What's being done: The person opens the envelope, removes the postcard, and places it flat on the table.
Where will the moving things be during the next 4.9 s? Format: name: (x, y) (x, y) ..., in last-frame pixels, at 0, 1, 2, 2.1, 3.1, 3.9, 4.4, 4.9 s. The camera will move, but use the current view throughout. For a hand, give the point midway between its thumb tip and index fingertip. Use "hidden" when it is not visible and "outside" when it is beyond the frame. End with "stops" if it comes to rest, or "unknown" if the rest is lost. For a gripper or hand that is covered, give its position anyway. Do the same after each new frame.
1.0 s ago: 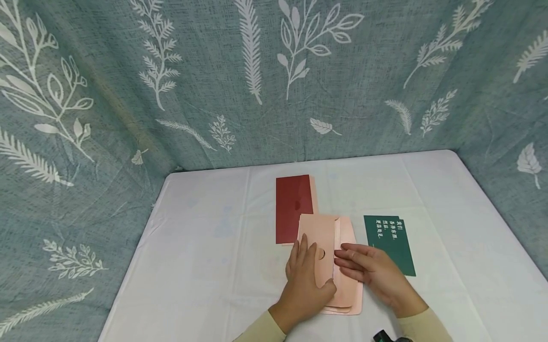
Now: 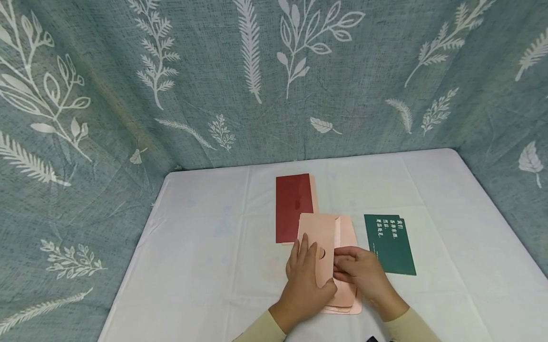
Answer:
blue postcard with white text: hidden (337, 246) (339, 246) (340, 246) (344, 244) (351, 243) (359, 242) (364, 238)
right hand: (322, 253) (325, 254) (332, 250) (333, 251) (344, 246) (351, 242) (359, 239) (367, 235)

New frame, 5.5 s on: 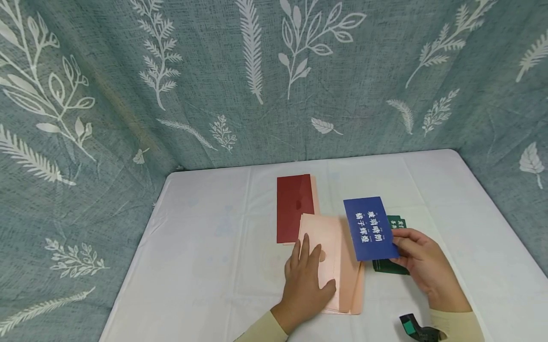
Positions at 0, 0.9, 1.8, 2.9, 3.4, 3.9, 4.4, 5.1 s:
blue postcard with white text: (370, 229) (390, 221) (394, 226) (391, 233) (390, 237) stops
right hand: (376, 232) (394, 226) (397, 232) (398, 237) (397, 239) (397, 242) (404, 240) (399, 229)

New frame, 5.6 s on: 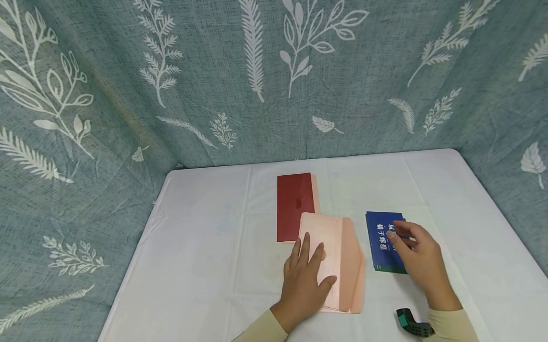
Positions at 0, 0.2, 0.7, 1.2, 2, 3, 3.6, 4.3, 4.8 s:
left hand: (316, 256) (316, 257) (316, 257) (316, 257) (317, 257) (309, 248) (290, 230) (268, 221) (253, 216)
right hand: (377, 226) (365, 227) (340, 238) (327, 246) (324, 254) unknown

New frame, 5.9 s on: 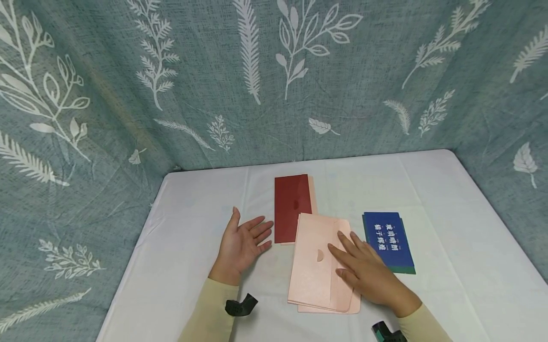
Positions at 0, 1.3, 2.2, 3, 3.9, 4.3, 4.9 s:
dark red envelope: (292, 208) (294, 206) (295, 205) (295, 206) (282, 203) (275, 202) (271, 199)
left hand: (242, 212) (249, 206) (267, 209) (268, 213) (257, 212) (250, 212) (246, 211)

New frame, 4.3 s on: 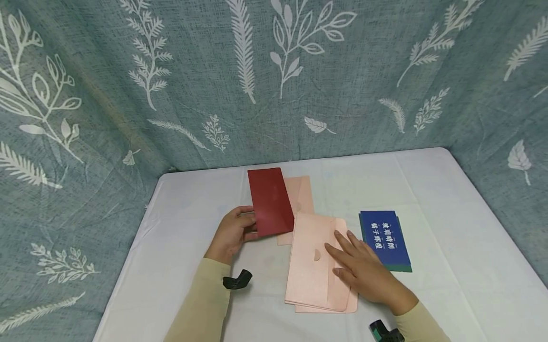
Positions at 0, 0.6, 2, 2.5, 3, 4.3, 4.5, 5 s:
dark red envelope: (271, 201) (267, 199) (296, 221) (304, 234) (307, 244) (311, 255) stops
left hand: (247, 212) (243, 211) (266, 232) (274, 243) (277, 251) (274, 255) (273, 250) (281, 246)

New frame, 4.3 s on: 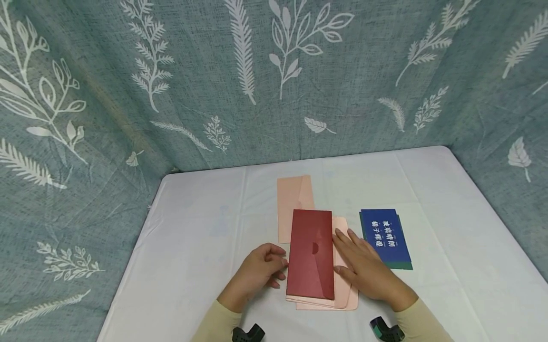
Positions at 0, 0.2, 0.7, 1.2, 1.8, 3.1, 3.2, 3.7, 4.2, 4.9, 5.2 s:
left hand: (275, 254) (274, 249) (281, 245) (293, 255) (296, 262) unknown

